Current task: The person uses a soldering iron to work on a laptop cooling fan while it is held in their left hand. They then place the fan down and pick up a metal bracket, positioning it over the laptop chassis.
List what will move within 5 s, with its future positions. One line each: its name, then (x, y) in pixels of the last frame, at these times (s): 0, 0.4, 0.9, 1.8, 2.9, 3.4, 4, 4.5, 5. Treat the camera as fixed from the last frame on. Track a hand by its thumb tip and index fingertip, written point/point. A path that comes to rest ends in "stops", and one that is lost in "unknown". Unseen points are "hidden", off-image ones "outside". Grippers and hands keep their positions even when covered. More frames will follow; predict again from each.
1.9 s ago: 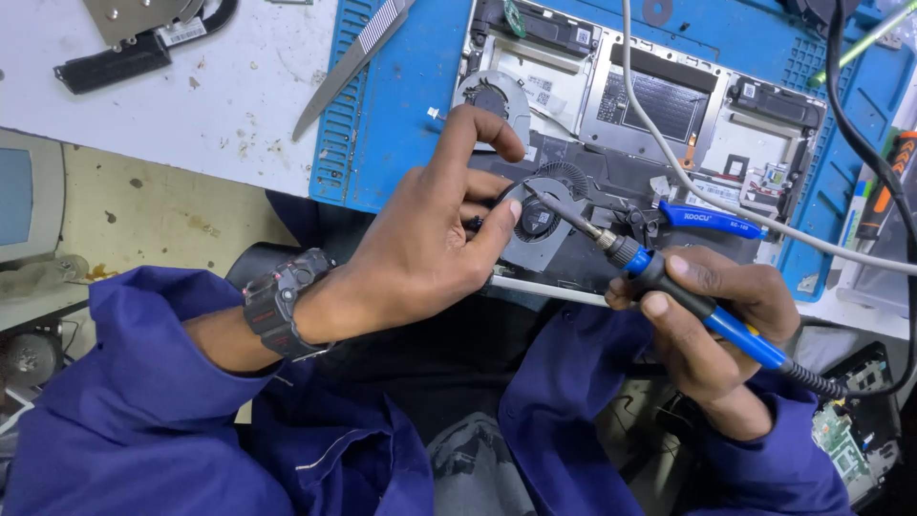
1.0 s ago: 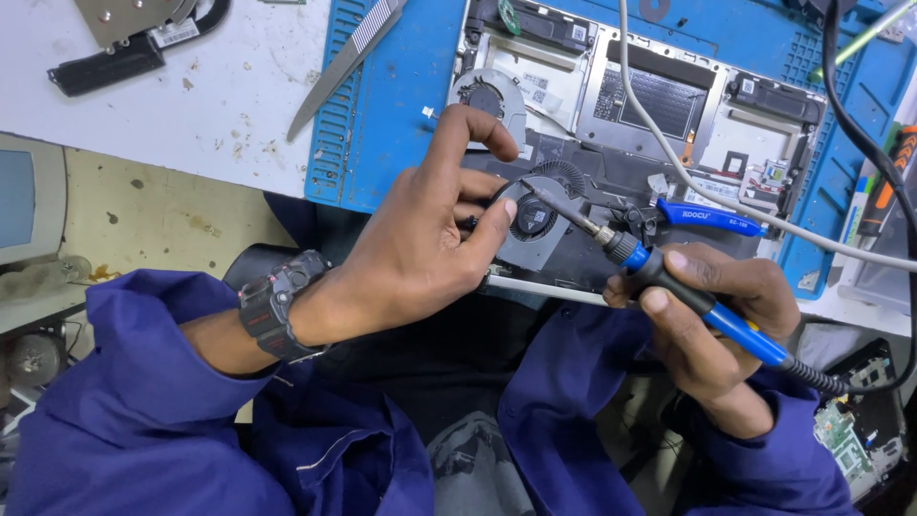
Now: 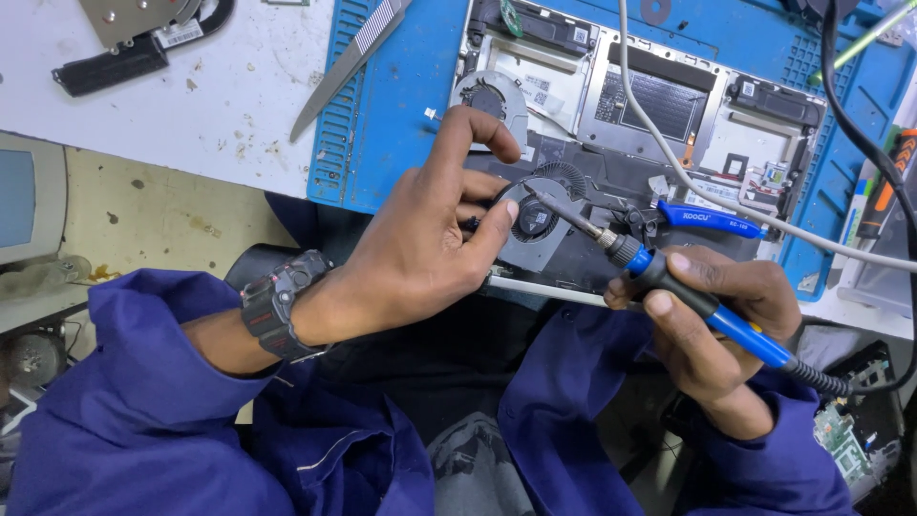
blue soldering iron: (671, 282) (670, 282) (668, 282) (669, 280) (683, 282) (721, 263) (729, 273) (777, 289) (727, 268)
dark grey laptop fan housing: (533, 222) (535, 222) (534, 222) (534, 220) (538, 221) (534, 223) (548, 216) (554, 223) (546, 223)
left hand: (516, 204)/(513, 162) (517, 204)/(517, 163) (519, 203)/(516, 160) (517, 203)/(515, 161) (520, 203)/(520, 153) (519, 205)/(522, 150) (511, 199)/(522, 145) (533, 206)/(535, 152) (512, 202)/(527, 151)
right hand: (658, 289)/(680, 266) (656, 291)/(677, 265) (655, 293)/(678, 267) (656, 286)/(683, 267) (666, 288)/(696, 266) (691, 272)/(716, 243) (713, 260)/(706, 240) (757, 276)/(732, 259) (688, 266)/(700, 231)

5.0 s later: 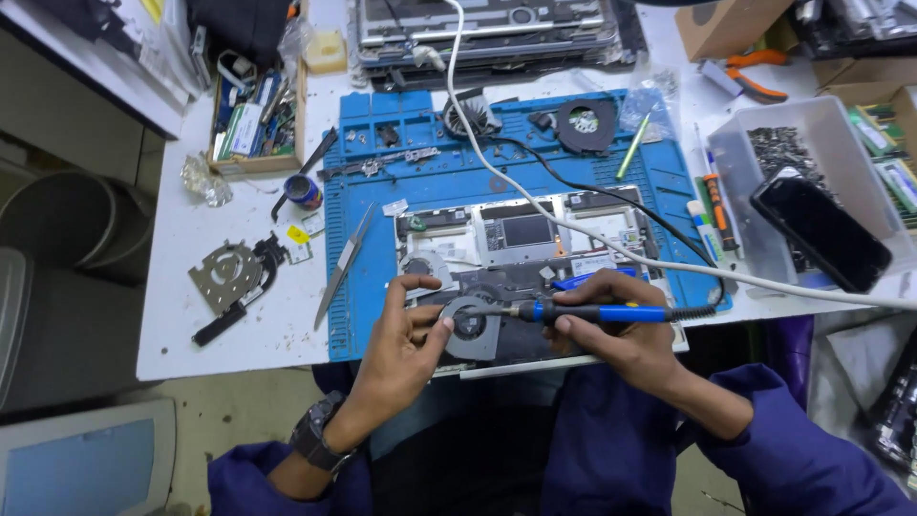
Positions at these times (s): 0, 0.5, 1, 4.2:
blue soldering iron: (585, 312) (562, 317) (564, 325) (657, 293)
dark grey laptop fan housing: (470, 327) (466, 323) (466, 323) (430, 329)
left hand: (443, 322)/(441, 290) (441, 320)/(439, 285) (440, 320)/(440, 285) (412, 312)/(419, 295)
right hand: (557, 320)/(559, 297) (540, 313)/(536, 300) (540, 324)/(539, 309) (629, 296)/(610, 285)

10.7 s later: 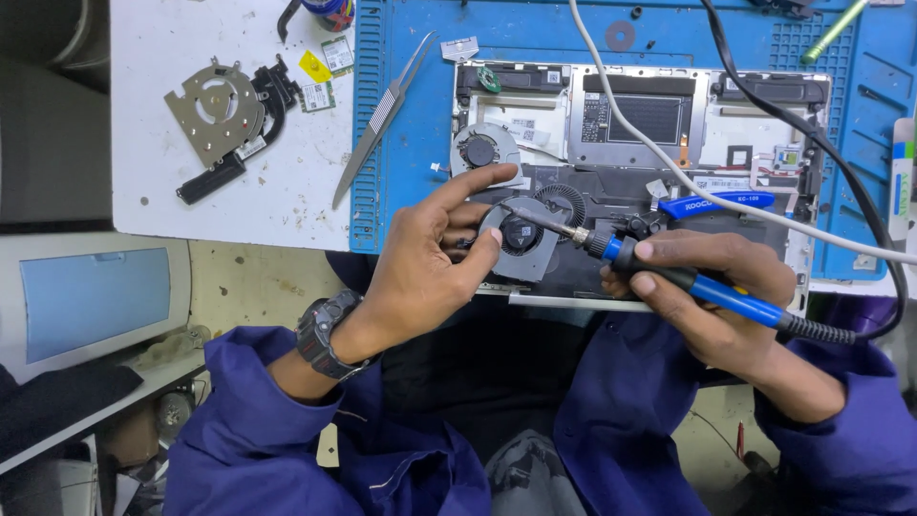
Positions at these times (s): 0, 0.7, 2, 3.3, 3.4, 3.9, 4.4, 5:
blue soldering iron: (659, 269) (661, 272) (671, 267) (660, 272) (663, 274) (660, 269) (746, 262) (682, 255)
dark grey laptop fan housing: (520, 238) (520, 238) (520, 238) (517, 240) (517, 240) (516, 240) (524, 244) (583, 298)
left hand: (499, 231)/(517, 167) (499, 231)/(515, 164) (498, 232)/(516, 165) (496, 232)/(512, 164) (496, 234)/(512, 165) (496, 234)/(512, 165) (508, 224)/(518, 175) (553, 279)/(551, 268)
right hand: (637, 280)/(647, 247) (635, 284)/(643, 253) (657, 270)/(670, 245) (639, 282)/(650, 252) (644, 281)/(654, 252) (639, 277)/(650, 251) (719, 264)/(731, 241) (619, 294)/(646, 245)

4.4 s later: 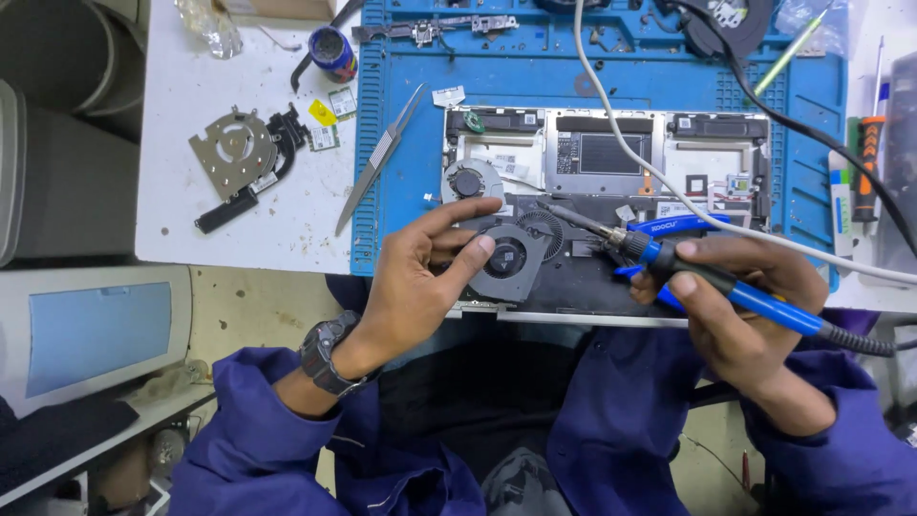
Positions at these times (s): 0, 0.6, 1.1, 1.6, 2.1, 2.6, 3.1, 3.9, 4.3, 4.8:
blue soldering iron: (698, 272) (640, 265) (653, 270) (697, 259) (664, 278) (638, 277) (632, 280) (636, 276) (629, 279) (628, 279)
dark grey laptop fan housing: (506, 261) (558, 307) (581, 332) (543, 285) (512, 244) stops
left hand: (491, 243)/(499, 202) (532, 291)/(530, 282) (567, 329)/(579, 294) (518, 273)/(535, 276) (491, 241)/(504, 230) (490, 244)/(503, 226) (491, 243)/(500, 224) stops
right hand: (675, 274)/(685, 255) (589, 302)/(608, 258) (594, 314)/(625, 258) (653, 266)/(665, 234) (655, 286)/(668, 266) (624, 281)/(641, 276) (619, 283)/(629, 270) (626, 281)/(635, 269) (613, 285)/(624, 270) (612, 287)/(622, 266)

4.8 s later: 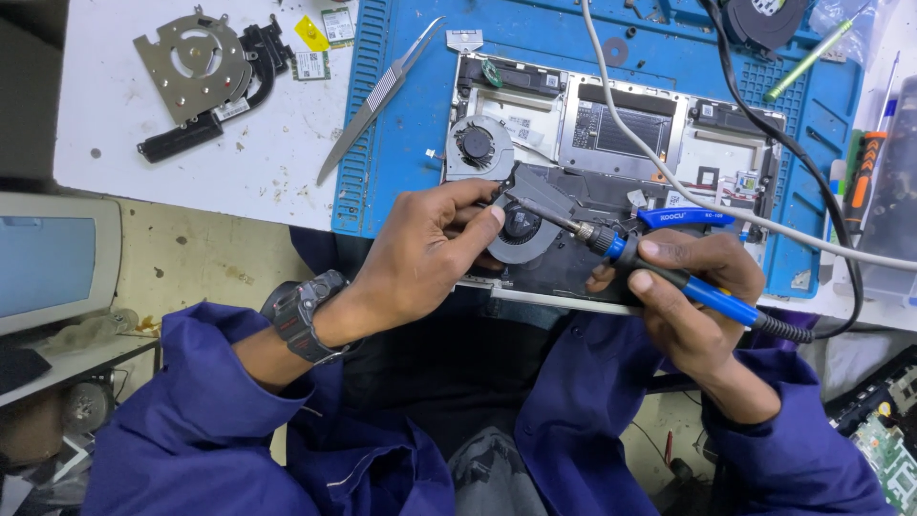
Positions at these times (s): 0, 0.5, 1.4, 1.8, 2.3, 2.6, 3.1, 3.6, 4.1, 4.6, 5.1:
blue soldering iron: (653, 265) (655, 266) (653, 266) (652, 267) (669, 267) (719, 239) (676, 240) (678, 244) (683, 247) (671, 253) (736, 221)
dark grey laptop fan housing: (523, 216) (523, 217) (522, 216) (523, 216) (522, 217) (539, 223) (591, 277) (587, 287) (554, 290) (577, 318) (538, 235)
left hand: (502, 213)/(506, 187) (501, 213)/(507, 189) (500, 214)/(507, 188) (500, 214)/(512, 191) (502, 213)/(513, 193) (512, 222)/(520, 191) (578, 277)/(589, 264) (587, 317)/(578, 252) (575, 312)/(533, 283) (582, 309)/(593, 277) (509, 216)/(522, 207)
right hand: (633, 273)/(649, 251) (636, 271)/(650, 255) (636, 269)/(651, 258) (631, 271)/(646, 254) (650, 275)/(669, 253) (724, 254)/(707, 211) (620, 263)/(656, 216) (624, 279)/(656, 235) (623, 306)/(658, 235) (608, 302)/(652, 245) (767, 223)/(730, 201)

